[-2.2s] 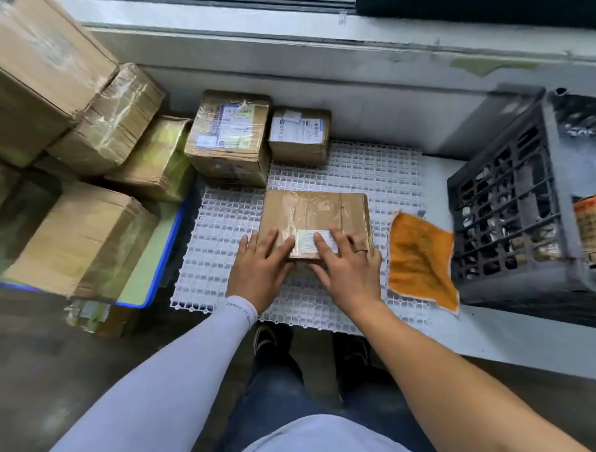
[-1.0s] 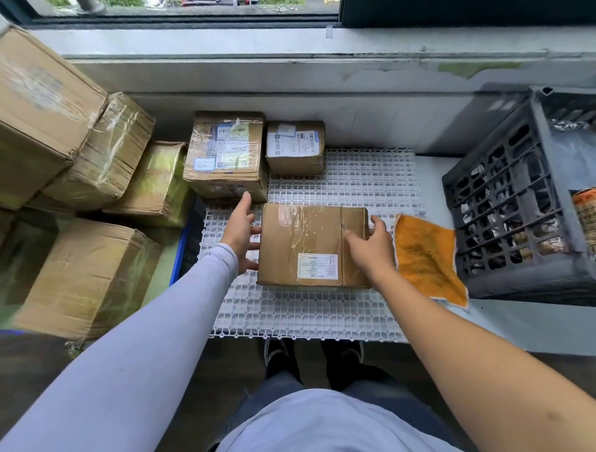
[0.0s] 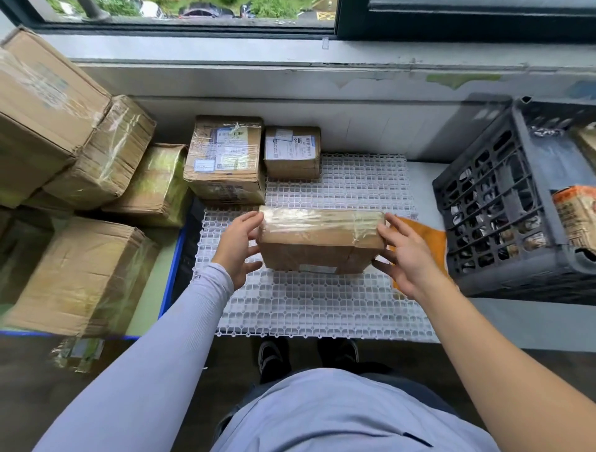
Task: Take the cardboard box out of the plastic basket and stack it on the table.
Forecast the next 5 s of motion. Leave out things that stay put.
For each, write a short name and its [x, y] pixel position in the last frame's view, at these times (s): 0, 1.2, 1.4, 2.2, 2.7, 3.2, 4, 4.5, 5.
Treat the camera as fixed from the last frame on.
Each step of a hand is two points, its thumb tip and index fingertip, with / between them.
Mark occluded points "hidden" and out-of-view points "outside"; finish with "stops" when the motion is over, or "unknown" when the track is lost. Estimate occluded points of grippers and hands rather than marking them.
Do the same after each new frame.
flat brown cardboard box with white label and blue sticker: [321, 240] [316, 261] [314, 260] [305, 250] [308, 254] [303, 244] [292, 245] [237, 250] [225, 237]
left hand: [262, 215]/[266, 217] [266, 234]/[273, 240] [268, 236]/[272, 239] [261, 240]/[266, 236] [262, 236]/[242, 225] [255, 242]/[243, 242] [263, 297]/[263, 250] [219, 311]/[208, 265] [213, 290]/[199, 247]
right hand: [376, 228]/[380, 215] [364, 254]/[358, 246] [359, 260]/[354, 249] [348, 253]/[350, 232] [343, 255]/[363, 232] [331, 240]/[357, 220] [282, 310]/[286, 253] [243, 313]/[231, 260] [236, 294]/[221, 245]

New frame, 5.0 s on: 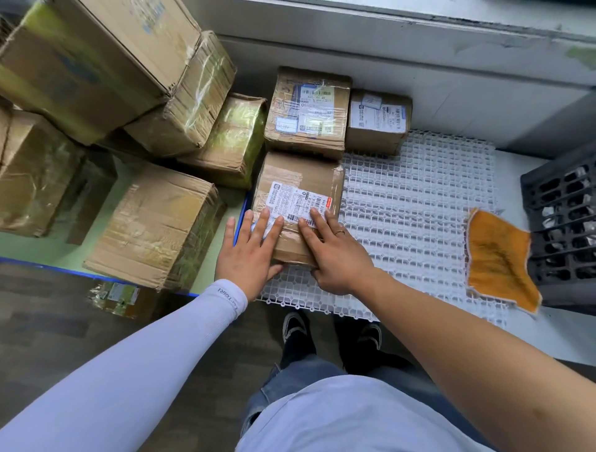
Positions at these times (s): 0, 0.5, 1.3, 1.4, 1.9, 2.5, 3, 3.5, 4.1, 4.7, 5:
square brown cardboard box marked 18: hidden hidden outside outside outside outside outside outside outside [519, 245] [460, 236]
left hand: [286, 261]/[277, 214] [346, 243]/[335, 201] outside outside outside outside outside outside outside [449, 278]/[490, 236] [414, 272]/[443, 235]
right hand: [311, 268]/[301, 215] [347, 243]/[346, 203] outside outside outside outside outside outside outside [504, 274]/[500, 232] [461, 269]/[454, 232]

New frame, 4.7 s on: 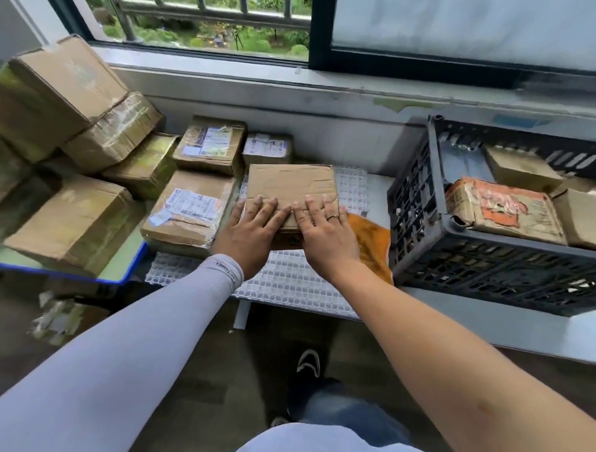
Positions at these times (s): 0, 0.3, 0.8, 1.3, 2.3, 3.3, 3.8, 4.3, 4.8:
square brown cardboard box marked 18: [292, 199] [288, 213] [279, 219] [281, 216] [281, 206] [280, 204] [282, 203] [283, 212] [280, 219]
left hand: [266, 233]/[285, 199] [264, 243]/[281, 213] [259, 247]/[271, 222] [271, 237]/[275, 223] [260, 164]/[247, 158] [244, 160]/[253, 174] [235, 156]/[248, 176] [242, 169]/[253, 192] [243, 185]/[256, 206]
right hand: [307, 230]/[298, 199] [302, 242]/[294, 213] [281, 250]/[282, 223] [275, 239]/[283, 223] [300, 203]/[321, 183] [309, 194]/[312, 196] [327, 178]/[316, 197] [319, 189]/[311, 204] [317, 198]/[305, 214]

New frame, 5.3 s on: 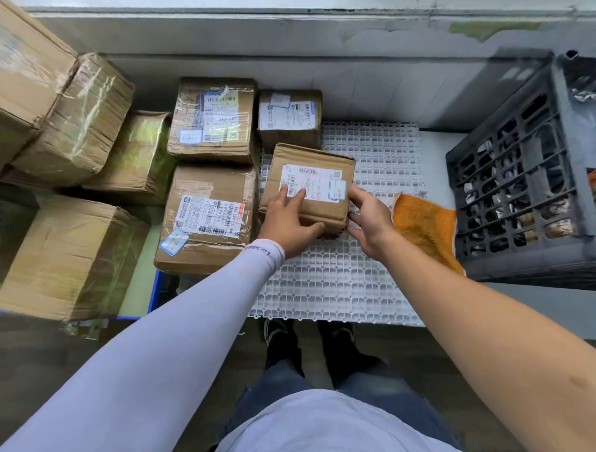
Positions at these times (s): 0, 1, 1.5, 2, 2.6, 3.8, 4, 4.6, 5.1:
square brown cardboard box marked 18: [310, 188] [298, 170] stops
orange printed cardboard box: [592, 184] [592, 184] [592, 184] [592, 184] [592, 184] outside outside outside outside
left hand: [322, 223]/[300, 187] [323, 224]/[311, 182] [373, 198]/[359, 166] [484, 179]/[466, 130] outside outside outside outside outside
right hand: [349, 189]/[334, 191] [342, 153]/[327, 170] [373, 198]/[377, 166] [513, 166]/[522, 115] outside outside outside outside outside

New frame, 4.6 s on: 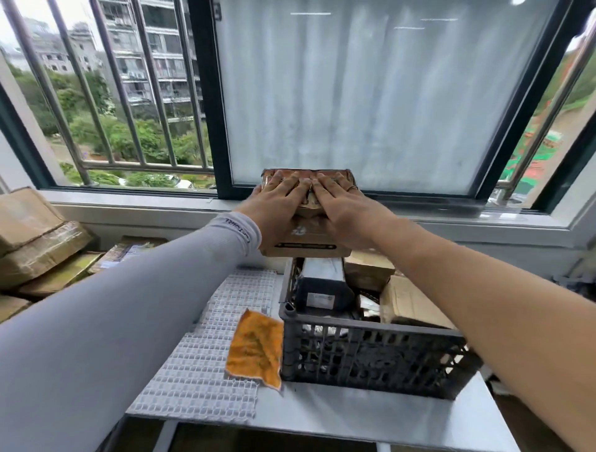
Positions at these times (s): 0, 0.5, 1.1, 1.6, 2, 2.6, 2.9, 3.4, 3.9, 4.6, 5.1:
orange printed cardboard box: [307, 212] [236, 192] [197, 193] [185, 184] [198, 170] [207, 172] [215, 169] [216, 179] [208, 174] [200, 176] [199, 179]
left hand: [304, 223]/[304, 175] [231, 198]/[233, 158] [175, 174]/[170, 164] [155, 176]/[161, 160] [160, 161]/[168, 147] [147, 135]/[180, 158] [155, 141]/[183, 163] [160, 141]/[188, 166] [157, 148]/[176, 158] [165, 170]/[170, 159] [171, 157]/[162, 160]
right hand: [314, 215]/[316, 176] [237, 195]/[245, 160] [198, 202]/[211, 169] [205, 155]/[232, 147] [256, 146]/[241, 174] [263, 140]/[254, 160] [251, 152]/[259, 158] [255, 163]/[248, 163] [247, 171]/[251, 165] [226, 187]/[246, 171] [223, 178]/[231, 180]

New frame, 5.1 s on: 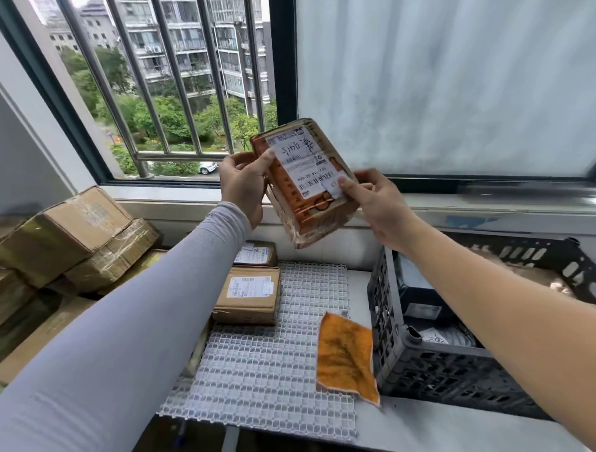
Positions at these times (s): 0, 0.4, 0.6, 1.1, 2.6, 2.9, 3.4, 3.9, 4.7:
orange printed cardboard box: [306, 182] [314, 212] [313, 223] [287, 237] [187, 215] [173, 224] [169, 227] [167, 223] [168, 216]
left hand: [276, 156]/[257, 158] [297, 202]/[302, 192] [293, 217]/[303, 218] [280, 237]/[288, 234] [170, 212]/[183, 216] [154, 229]/[166, 221] [150, 233]/[158, 223] [171, 249]/[165, 224] [195, 228]/[192, 211]
right hand: [339, 180]/[344, 181] [332, 214]/[336, 191] [330, 223]/[334, 201] [303, 241]/[310, 225] [199, 224]/[212, 209] [183, 230]/[194, 216] [181, 237]/[192, 222] [178, 239]/[190, 222] [198, 233]/[208, 215]

